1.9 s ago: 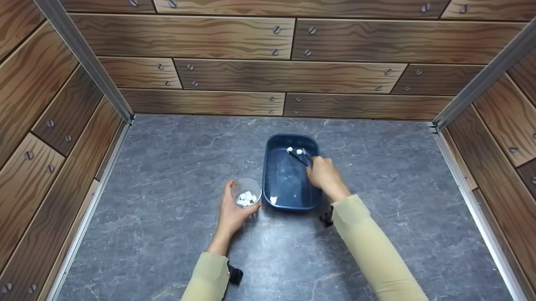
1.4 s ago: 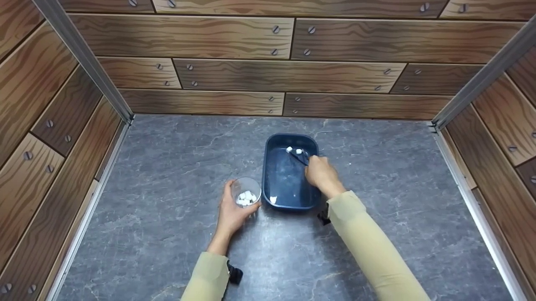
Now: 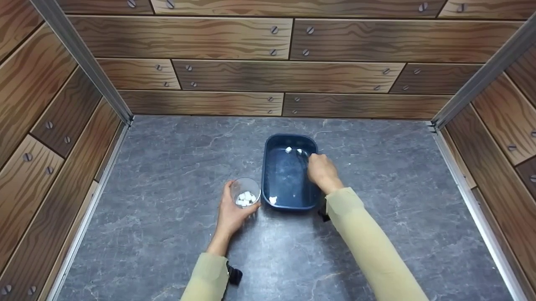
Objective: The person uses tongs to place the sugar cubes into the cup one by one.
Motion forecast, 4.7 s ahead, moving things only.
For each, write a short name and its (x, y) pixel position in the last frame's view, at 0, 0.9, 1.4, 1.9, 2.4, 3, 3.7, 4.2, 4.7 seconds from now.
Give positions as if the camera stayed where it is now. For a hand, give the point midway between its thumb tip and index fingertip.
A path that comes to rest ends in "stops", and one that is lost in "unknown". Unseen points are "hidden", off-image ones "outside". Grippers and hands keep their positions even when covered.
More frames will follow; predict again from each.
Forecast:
dark metal tongs: (305, 159) (308, 159) (303, 164) (296, 169) (287, 177) (269, 192) (283, 183) (292, 169) (297, 159)
white sugar cube: (300, 150) (299, 151) (294, 155) (285, 158) (273, 164) (252, 180) hidden hidden hidden
right hand: (318, 169) (318, 169) (314, 173) (309, 179) (301, 187) (286, 201) (297, 190) (306, 177) (309, 165)

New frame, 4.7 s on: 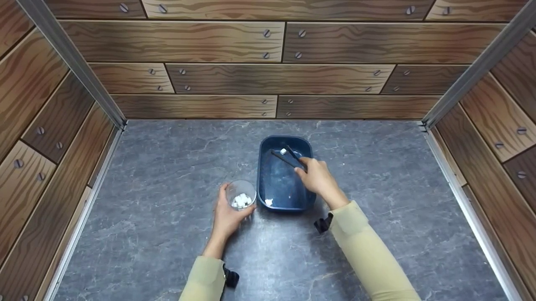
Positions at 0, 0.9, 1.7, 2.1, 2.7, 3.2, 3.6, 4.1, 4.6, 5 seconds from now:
dark metal tongs: (291, 160) (291, 159) (290, 158) (291, 157) (290, 158) (288, 161) (288, 164) (290, 168) (281, 179) (265, 194)
white sugar cube: (283, 151) (283, 151) (283, 151) (283, 151) (284, 152) (280, 153) (278, 154) (280, 157) (266, 164) hidden
right hand: (304, 166) (303, 170) (301, 170) (304, 169) (304, 170) (300, 173) (299, 174) (303, 176) (296, 189) (282, 202)

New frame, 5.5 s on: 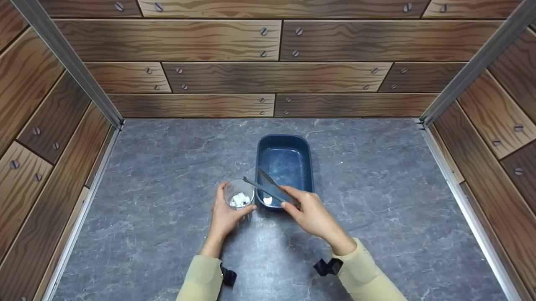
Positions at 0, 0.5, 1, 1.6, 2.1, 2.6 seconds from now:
dark metal tongs: (272, 189) (299, 187) (329, 188) (344, 185) (345, 190) (345, 192)
right hand: (288, 196) (314, 199) (341, 201) (355, 198) (358, 201) (359, 207)

